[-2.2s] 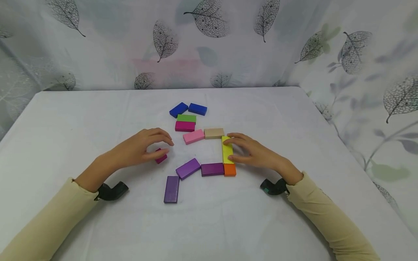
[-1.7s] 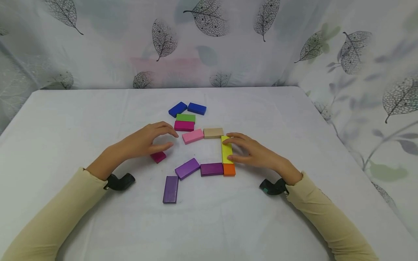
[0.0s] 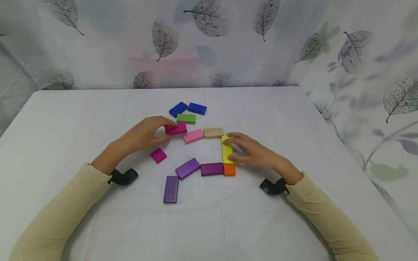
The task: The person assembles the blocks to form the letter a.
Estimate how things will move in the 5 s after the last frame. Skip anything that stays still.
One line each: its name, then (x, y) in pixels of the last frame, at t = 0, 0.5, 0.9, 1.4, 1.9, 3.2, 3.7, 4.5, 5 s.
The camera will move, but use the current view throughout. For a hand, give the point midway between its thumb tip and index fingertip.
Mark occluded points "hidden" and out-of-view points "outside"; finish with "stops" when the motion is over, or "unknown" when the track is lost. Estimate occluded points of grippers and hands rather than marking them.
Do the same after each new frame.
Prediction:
long magenta block: (176, 128) (179, 139) (185, 153) (190, 166) (195, 191) (184, 216) stops
left hand: (173, 133) (174, 144) (180, 157) (185, 171) (190, 193) (184, 217) (182, 216) (185, 201) (185, 169)

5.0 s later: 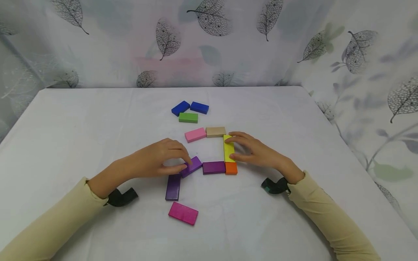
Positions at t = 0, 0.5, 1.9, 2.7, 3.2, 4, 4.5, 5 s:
green block: (189, 117) (189, 117) (187, 120) (191, 127) (202, 138) (234, 175) (238, 189) (239, 189)
left hand: (187, 167) (188, 141) (188, 123) (192, 131) (202, 143) (232, 175) (238, 189) (238, 189)

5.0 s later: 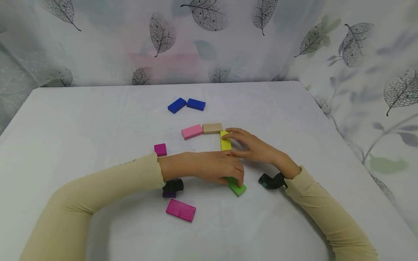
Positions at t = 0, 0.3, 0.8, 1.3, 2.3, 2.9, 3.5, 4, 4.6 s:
blue block: (177, 105) (177, 105) (177, 105) (177, 105) (177, 105) (177, 104) (172, 109) (172, 111) (182, 121)
left hand: (235, 186) (235, 186) (235, 183) (220, 161) (187, 120) (180, 112) (174, 110) (173, 113) (183, 123)

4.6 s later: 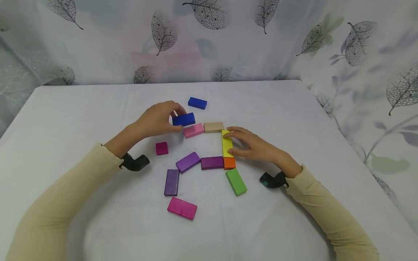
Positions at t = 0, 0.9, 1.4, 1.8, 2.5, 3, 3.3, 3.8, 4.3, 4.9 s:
blue block: (184, 120) (210, 165) (219, 202) (219, 207) (212, 213) stops
small magenta square block: (162, 149) (162, 149) (162, 149) (162, 149) (162, 149) (162, 149) (162, 149) (160, 148) (161, 148) (171, 149)
left hand: (184, 122) (215, 166) (227, 203) (226, 211) (217, 220) (221, 207) (205, 178) (163, 149) (161, 150) (172, 151)

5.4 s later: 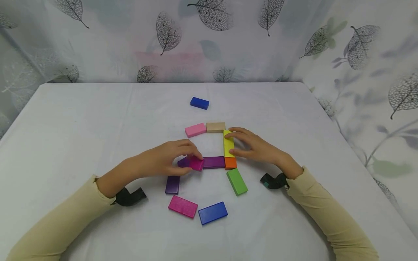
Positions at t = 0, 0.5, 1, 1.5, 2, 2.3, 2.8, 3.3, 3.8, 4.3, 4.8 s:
small magenta square block: (196, 164) (218, 183) (229, 196) (233, 201) stops
left hand: (198, 166) (220, 186) (231, 199) (236, 204) (239, 199) (238, 196) (236, 194) (235, 191) (224, 150) (212, 121) (205, 108)

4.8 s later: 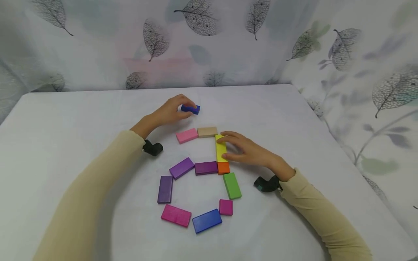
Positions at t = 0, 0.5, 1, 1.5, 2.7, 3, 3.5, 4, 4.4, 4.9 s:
blue block: (191, 109) (190, 109) (189, 111) (194, 114) (226, 158) (232, 174) (242, 206) (245, 216) stops
left hand: (195, 112) (193, 110) (191, 112) (196, 116) (226, 161) (233, 176) (244, 206) (249, 217) (248, 218) (232, 213)

